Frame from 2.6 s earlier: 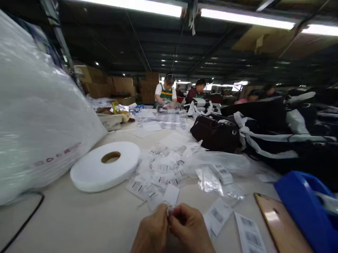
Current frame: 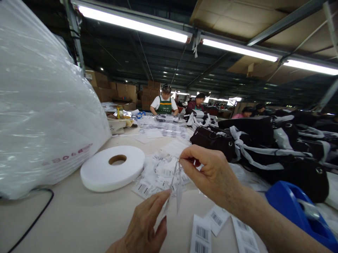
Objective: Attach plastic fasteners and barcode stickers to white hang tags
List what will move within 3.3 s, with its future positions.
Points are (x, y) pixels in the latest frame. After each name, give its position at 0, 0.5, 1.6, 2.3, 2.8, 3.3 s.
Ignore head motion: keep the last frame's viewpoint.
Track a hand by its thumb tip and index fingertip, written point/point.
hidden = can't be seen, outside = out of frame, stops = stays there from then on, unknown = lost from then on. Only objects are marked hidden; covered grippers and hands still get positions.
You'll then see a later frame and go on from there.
white hang tag with string fastener: (177, 197) (170, 198) (171, 233) outside (172, 252) (175, 240)
left hand: (162, 219)/(169, 194) (180, 186)/(186, 177) (173, 217)/(186, 207) unknown
right hand: (187, 160)/(182, 167) (185, 162)/(179, 167) (191, 165)/(188, 169) (184, 192)/(184, 195) (184, 192)/(186, 191) (200, 191)/(196, 183)

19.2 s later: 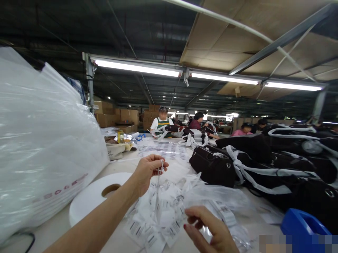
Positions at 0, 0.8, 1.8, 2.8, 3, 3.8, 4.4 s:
white hang tag with string fastener: (157, 207) outside (177, 249) outside outside outside outside
left hand: (166, 162)/(164, 161) outside/(197, 230) outside/(192, 244) outside outside unknown

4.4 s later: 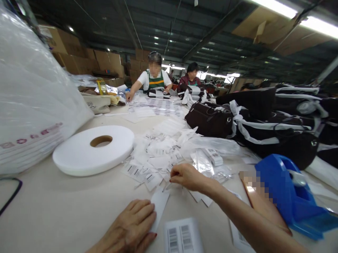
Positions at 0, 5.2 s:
white hang tag with string fastener: (158, 204) (156, 212)
left hand: (153, 232)/(161, 218) (134, 234)/(132, 222)

